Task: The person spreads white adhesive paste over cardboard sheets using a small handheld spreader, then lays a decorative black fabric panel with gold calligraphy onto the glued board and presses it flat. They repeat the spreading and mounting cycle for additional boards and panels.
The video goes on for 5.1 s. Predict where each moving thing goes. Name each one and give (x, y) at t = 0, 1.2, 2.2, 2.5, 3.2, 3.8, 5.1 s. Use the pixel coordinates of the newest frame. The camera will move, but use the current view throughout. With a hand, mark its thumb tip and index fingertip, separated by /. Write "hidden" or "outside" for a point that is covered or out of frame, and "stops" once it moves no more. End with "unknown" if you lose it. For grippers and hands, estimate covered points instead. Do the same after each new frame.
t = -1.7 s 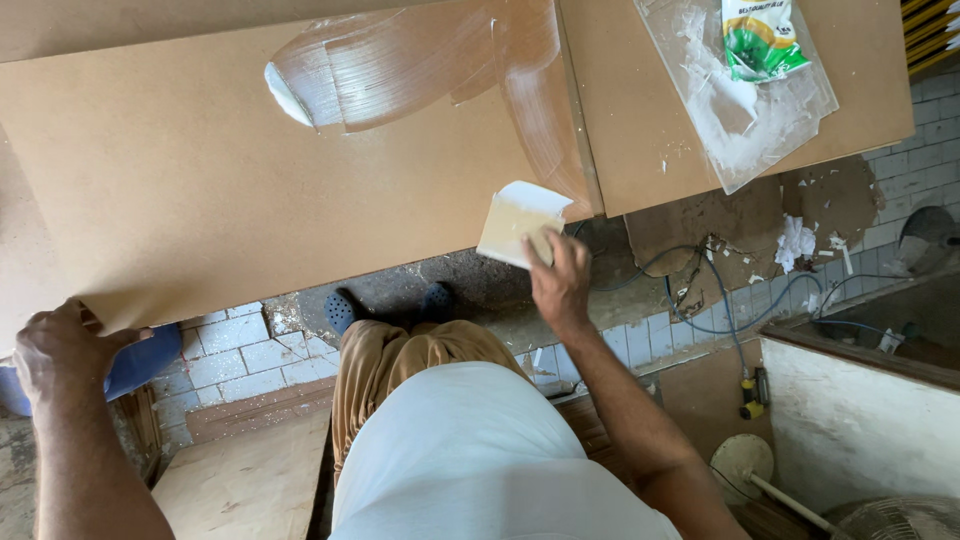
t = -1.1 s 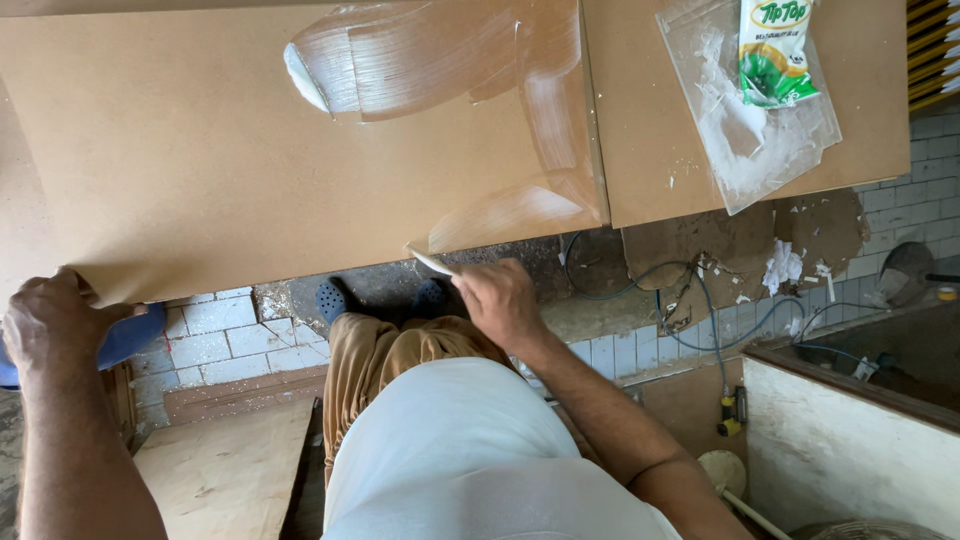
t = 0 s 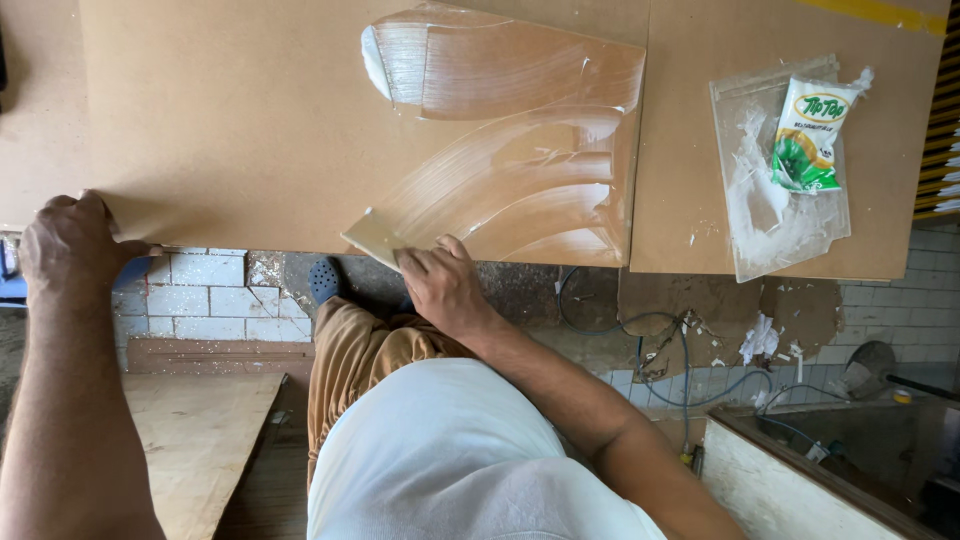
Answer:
small tan glue spreader: (377, 239) (571, 129) (397, 270) (390, 199) (365, 214) (65, 230) (81, 225)
glue-coated cardboard sheet: (357, 120) (364, 127) (381, 121) (387, 132) (357, 133) (353, 117) (363, 126)
left hand: (165, 260)/(97, 229) (170, 260)/(95, 219) (177, 258)/(109, 229) (114, 139)/(103, 145) (127, 128)/(120, 129) stops
right hand: (419, 250)/(418, 238) (573, 165)/(574, 152) (414, 292)/(416, 295) (395, 246)/(401, 227) (349, 248)/(357, 233) (113, 257)/(106, 233) (130, 249)/(119, 229)

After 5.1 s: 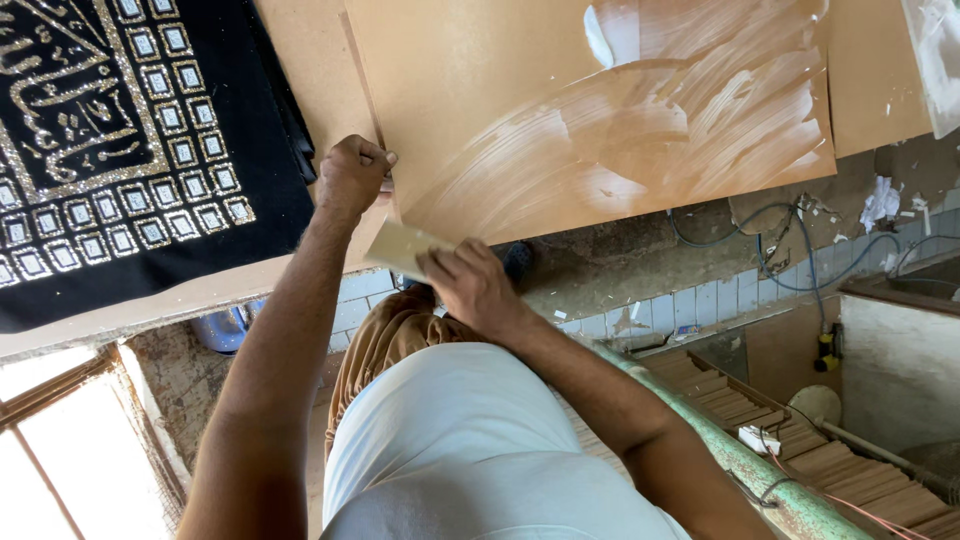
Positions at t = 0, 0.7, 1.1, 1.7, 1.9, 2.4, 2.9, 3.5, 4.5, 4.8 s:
small tan glue spreader: (406, 249) (461, 252) (710, 84) (432, 242) (418, 266) (633, 230) (862, 183) (913, 138) outside (605, 133)
glue-coated cardboard sheet: (600, 90) (595, 115) (596, 104) (603, 108) (601, 123) (594, 105) (610, 74) (625, 8) outside (629, 18)
left hand: (394, 157)/(381, 163) (397, 157)/(387, 160) (395, 156)/(385, 161) (397, 154)/(388, 158) (399, 146)/(388, 150) (391, 119)/(377, 127) (400, 139)/(370, 145) (632, 212)/(625, 209) (549, 181)/(518, 108) (543, 183)/(522, 107)
right hand: (443, 258)/(436, 243) (502, 263)/(502, 249) (691, 103)/(696, 90) (454, 275)/(450, 257) (454, 288)/(451, 275) (637, 254)/(633, 244) (857, 205)/(847, 198) (914, 161)/(896, 153) (600, 11)/outside (638, 136)/(629, 126)

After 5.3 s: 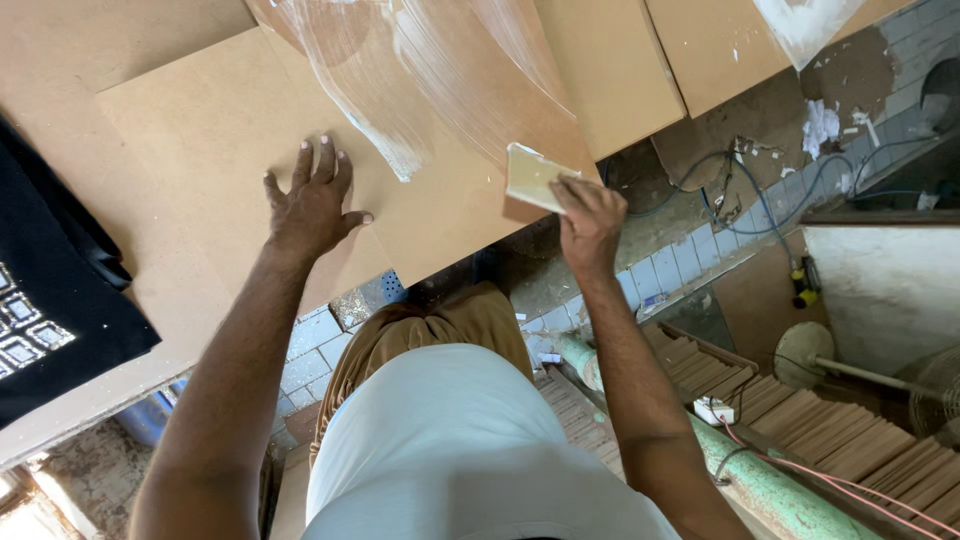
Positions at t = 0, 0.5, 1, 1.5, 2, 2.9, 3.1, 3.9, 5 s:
small tan glue spreader: (537, 180) (572, 165) (425, 233) (569, 261) (744, 289) (635, 89) (644, 85) (587, 122) (428, 189)
glue-coated cardboard sheet: (420, 83) (418, 90) (424, 106) (447, 95) (527, 155) (406, 107) (399, 112) (382, 136) (396, 123)
left hand: (371, 223)/(342, 155) (371, 224)/(343, 154) (372, 224)/(344, 154) (415, 243)/(399, 186) (365, 201)/(278, 143) (291, 327)/(228, 319) (287, 333)/(233, 333) (289, 334)/(240, 341) (295, 325)/(236, 325)
right hand: (562, 209)/(555, 187) (572, 200)/(576, 181) (438, 269)/(438, 256) (579, 280)/(571, 267) (752, 304)/(748, 298) (655, 95)/(648, 82) (663, 96)/(657, 89) (603, 153)/(602, 143) (456, 196)/(453, 195)

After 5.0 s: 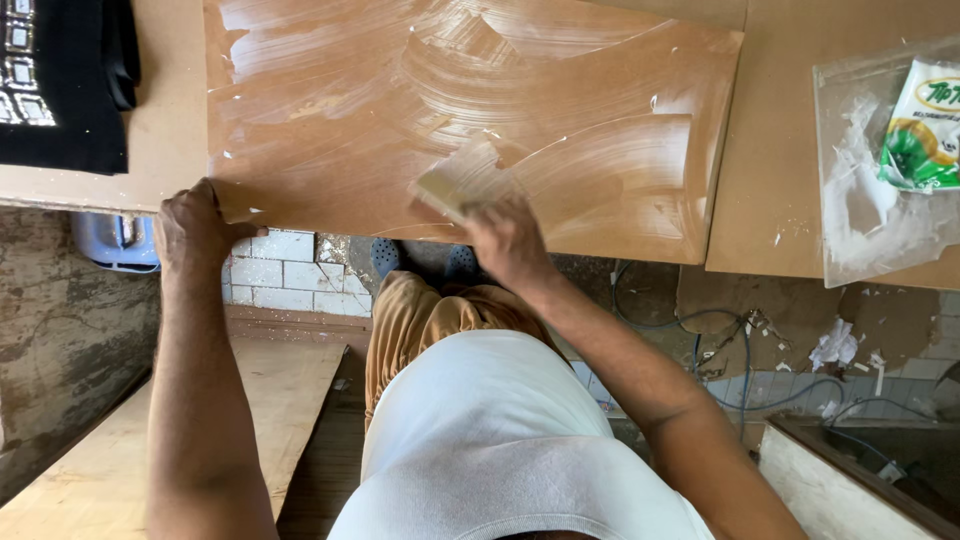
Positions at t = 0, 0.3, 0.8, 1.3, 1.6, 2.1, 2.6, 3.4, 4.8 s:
small tan glue spreader: (449, 193) (465, 198) (496, 150) (711, 120) (389, 160) (371, 23) (281, 185) (512, 203) (810, 253)
left hand: (267, 235)/(216, 203) (267, 235)/(214, 206) (267, 238)/(217, 211) (272, 238)/(216, 202) (272, 239)/(220, 194) (224, 219)/(217, 189) (223, 220)/(221, 194) (218, 222)/(218, 205) (237, 222)/(205, 201)
right hand: (468, 215)/(468, 212) (475, 233)/(475, 229) (509, 175)/(509, 176) (690, 128)/(691, 126) (401, 177)/(404, 177) (351, 40)/(355, 37) (271, 174)/(274, 177) (514, 229)/(518, 226) (680, 263)/(698, 248)

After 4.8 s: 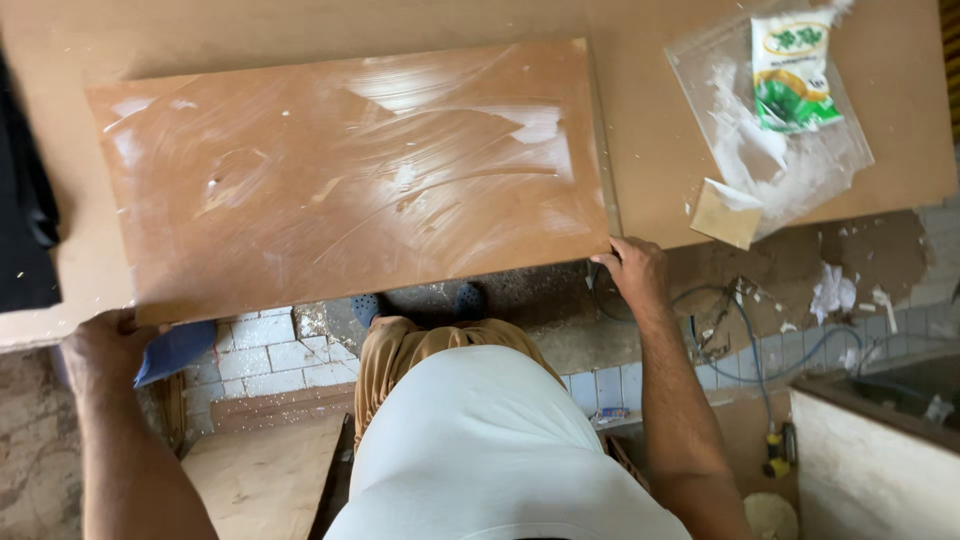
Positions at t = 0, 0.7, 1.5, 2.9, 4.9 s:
black fabric panel with gold calligraphy: (21, 210) (21, 210) outside (222, 252) (377, 335)
left hand: (171, 323)/(138, 313) (57, 303)/(33, 318) outside (11, 57)/(39, 49) (10, 439)/(8, 439)
right hand: (592, 256)/(605, 238) (580, 279)/(602, 267) (484, 261)/(498, 249) (274, 442)/(285, 397) (726, 291)/(745, 285)

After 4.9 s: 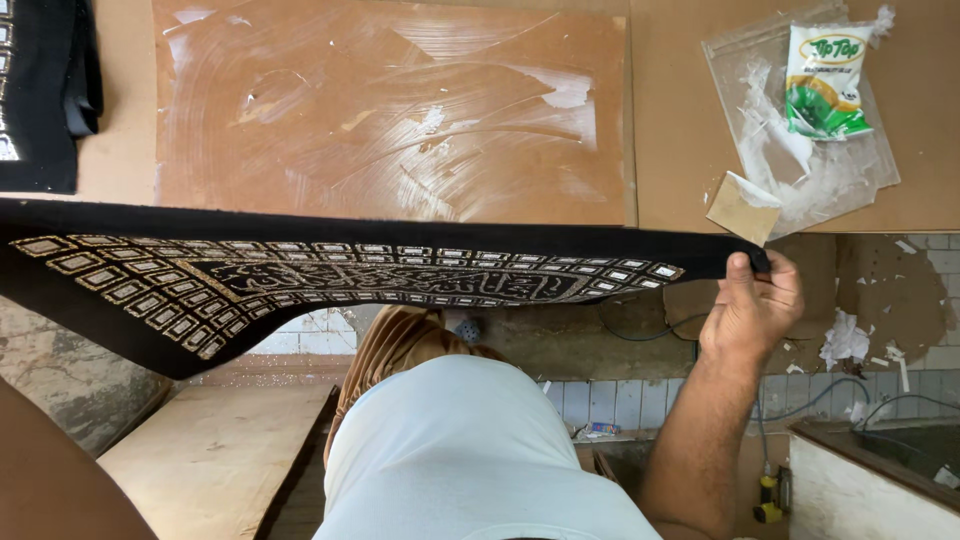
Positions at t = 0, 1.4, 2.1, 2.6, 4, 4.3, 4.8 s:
black fabric panel with gold calligraphy: (382, 279) (385, 119) (378, 106) (377, 107) (400, 131) (395, 125) (432, 103)
left hand: (22, 271)/(20, 272) outside/(135, 9) outside outside (88, 20)/(122, 43) (80, 20)/(75, 40) outside
right hand: (737, 256)/(756, 253) (626, 9)/(636, 19) outside/(670, 4) outside (644, 79)/(635, 83) (639, 73)/(635, 82) (665, 40)/(668, 44)

